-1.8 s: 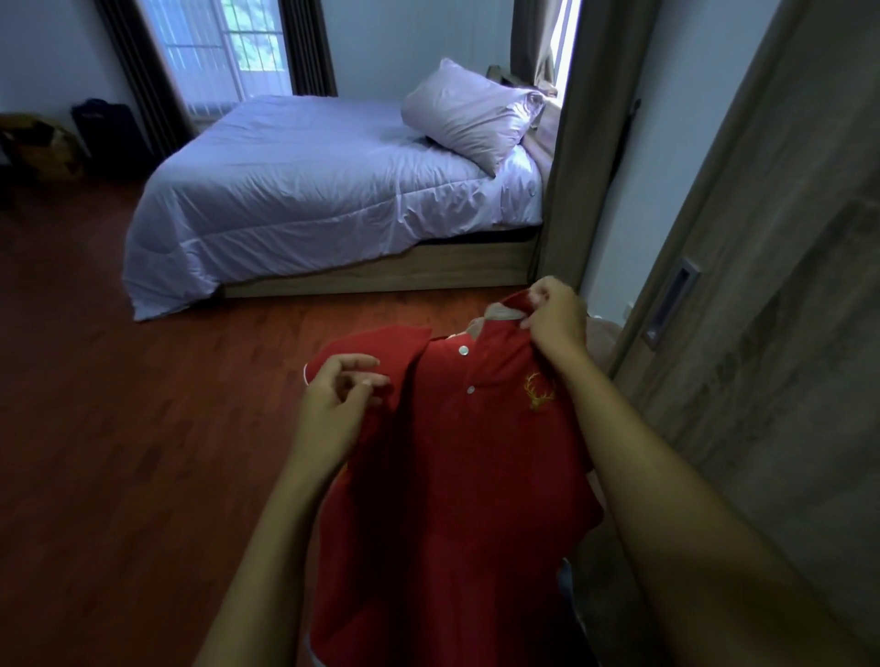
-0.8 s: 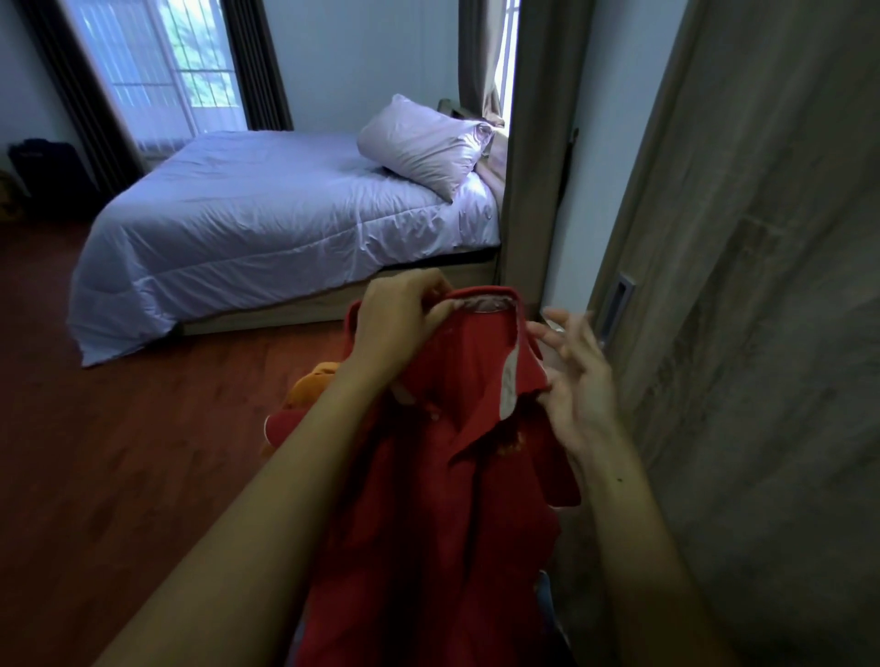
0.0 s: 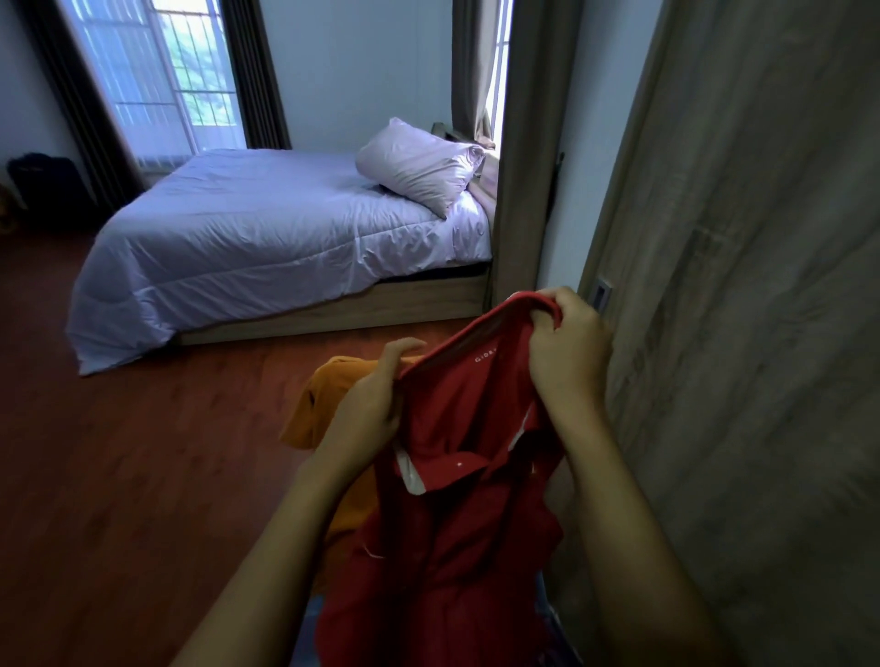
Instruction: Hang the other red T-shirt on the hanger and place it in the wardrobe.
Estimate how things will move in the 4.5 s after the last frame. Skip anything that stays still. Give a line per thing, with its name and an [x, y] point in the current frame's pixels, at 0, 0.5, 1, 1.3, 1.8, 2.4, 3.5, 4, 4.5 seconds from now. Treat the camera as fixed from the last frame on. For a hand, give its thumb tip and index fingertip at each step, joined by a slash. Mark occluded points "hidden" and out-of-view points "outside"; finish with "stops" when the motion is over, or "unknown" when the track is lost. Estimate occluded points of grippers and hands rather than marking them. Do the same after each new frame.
red polo shirt with white trim: [454, 502] [465, 587] outside hidden hidden hidden hidden hidden hidden
left hand: [411, 391]/[423, 346] [367, 442]/[437, 403] [416, 603]/[508, 428] outside unknown
right hand: [542, 304]/[527, 305] [624, 312]/[608, 296] outside unknown

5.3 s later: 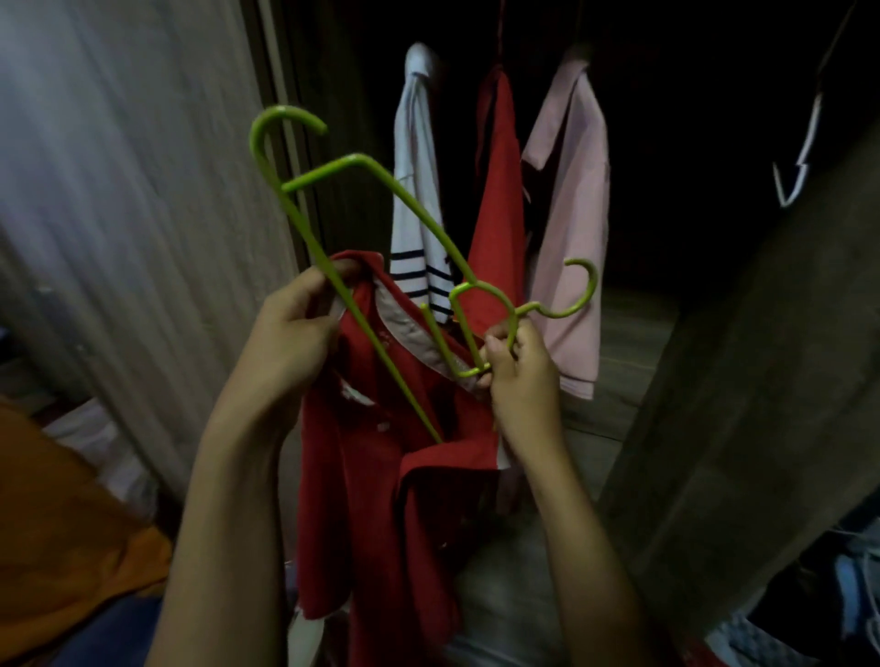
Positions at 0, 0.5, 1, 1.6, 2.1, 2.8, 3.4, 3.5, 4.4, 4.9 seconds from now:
red polo shirt with white trim: [392, 481] [399, 473] [443, 479] [447, 531] [407, 513] [390, 507] [398, 528] [398, 536] [385, 503] [373, 509]
green plastic hanger: [447, 316] [450, 346] [487, 366] [463, 363] [423, 357] [384, 338] [364, 368] [365, 380] [375, 336] [380, 364]
left hand: [335, 335]/[367, 259] [305, 339]/[315, 299] [316, 375]/[356, 313] [388, 357]/[398, 335] [326, 366]/[328, 355] [259, 355]/[270, 330] [282, 369]/[276, 403] [280, 389]/[271, 414] [280, 334]/[280, 310] [293, 349]/[285, 346]
right hand: [496, 336]/[486, 335] [547, 359]/[529, 334] [553, 372]/[530, 337] [531, 376]/[506, 331] [494, 356]/[464, 319] [476, 361]/[465, 338] [477, 362]/[454, 342] [481, 368]/[458, 348] [491, 355]/[469, 330] [449, 352]/[445, 335]

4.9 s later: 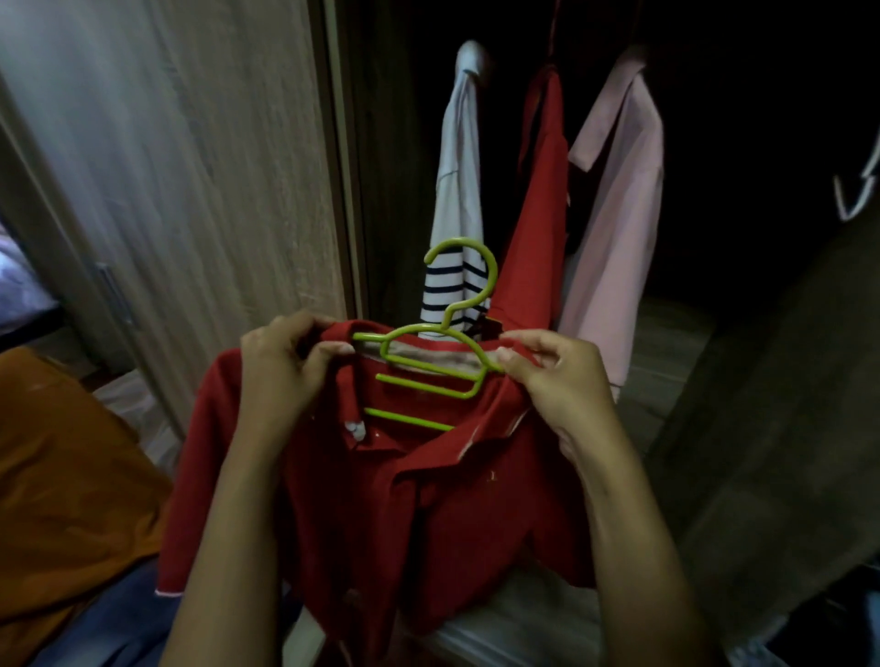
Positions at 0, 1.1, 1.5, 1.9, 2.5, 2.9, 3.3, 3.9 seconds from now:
red polo shirt with white trim: [413, 495] [446, 514] [491, 571] outside outside [685, 536] [712, 333] [700, 254]
green plastic hanger: [433, 358] [447, 369] [507, 443] [620, 554] [710, 508] [761, 287] [809, 48] outside
left hand: [351, 336]/[341, 333] [383, 369]/[385, 357] [442, 435]/[444, 414] [478, 487]/[488, 480] [596, 356]/[615, 335] [670, 238]/[670, 215] [651, 166]/[641, 168] [650, 130]/[671, 118]
right hand: [495, 352]/[493, 335] [502, 384]/[505, 358] [562, 471]/[567, 453] [676, 602]/[690, 584] [738, 577]/[735, 535] [733, 364]/[737, 336] [780, 127]/[765, 125] [768, 40]/[755, 33]

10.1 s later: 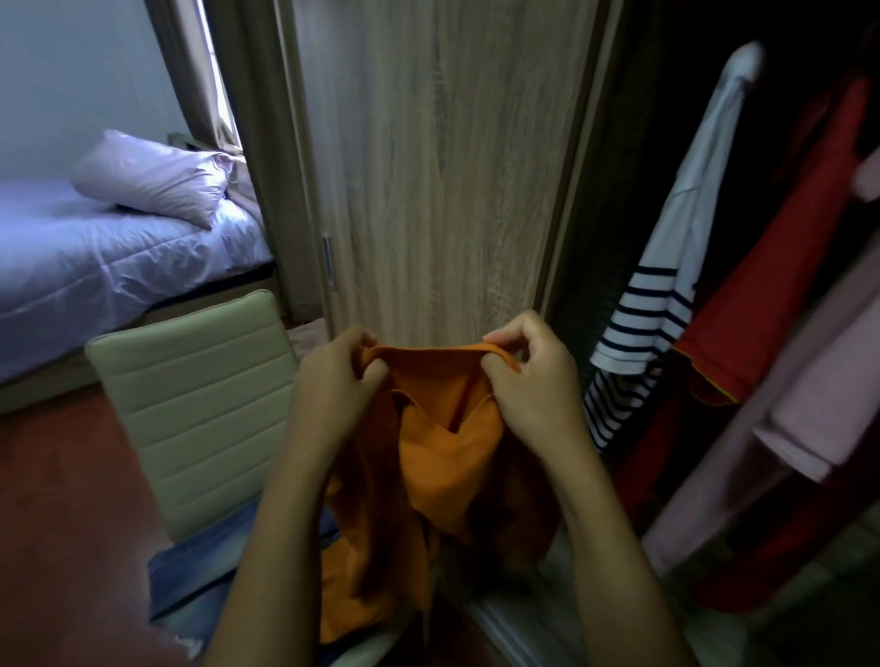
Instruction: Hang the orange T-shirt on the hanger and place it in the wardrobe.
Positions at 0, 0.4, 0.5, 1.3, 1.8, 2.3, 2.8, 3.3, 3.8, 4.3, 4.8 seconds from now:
orange T-shirt: [433, 474] [466, 500] [480, 495] [643, 493] [728, 454] [821, 391] [875, 409] [856, 409] [825, 420] [754, 481] [668, 503]
left hand: [374, 362]/[376, 348] [384, 373]/[411, 363] [383, 378]/[416, 383] [551, 311]/[578, 253] [712, 215]/[763, 196] [875, 147]/outside outside outside [831, 213]/outside [784, 286]/[862, 271] unknown
right hand: [488, 348]/[489, 342] [565, 319]/[566, 309] [581, 322]/[581, 311] [818, 401]/[818, 358] outside outside outside outside outside outside unknown

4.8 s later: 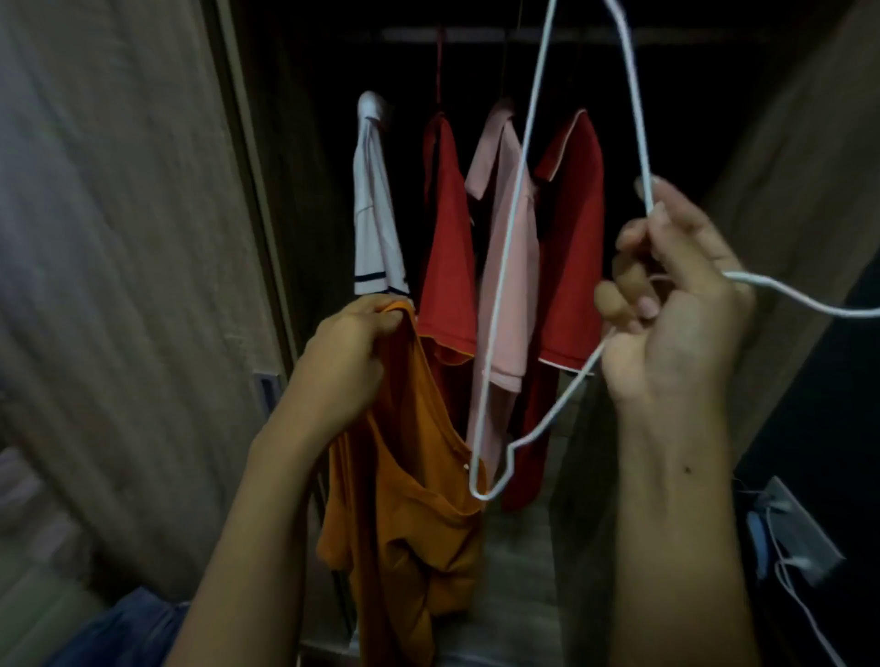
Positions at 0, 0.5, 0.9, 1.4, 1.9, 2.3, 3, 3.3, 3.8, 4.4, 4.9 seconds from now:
orange T-shirt: [387, 480] [323, 549] [332, 562] [355, 571] [379, 572] [370, 562] [307, 553] [309, 544] [378, 535] outside outside
white wire hanger: [499, 315] [355, 345] [320, 422] [345, 423] [373, 403] [360, 402] [291, 374] [297, 373] [352, 399] [500, 537] [637, 562]

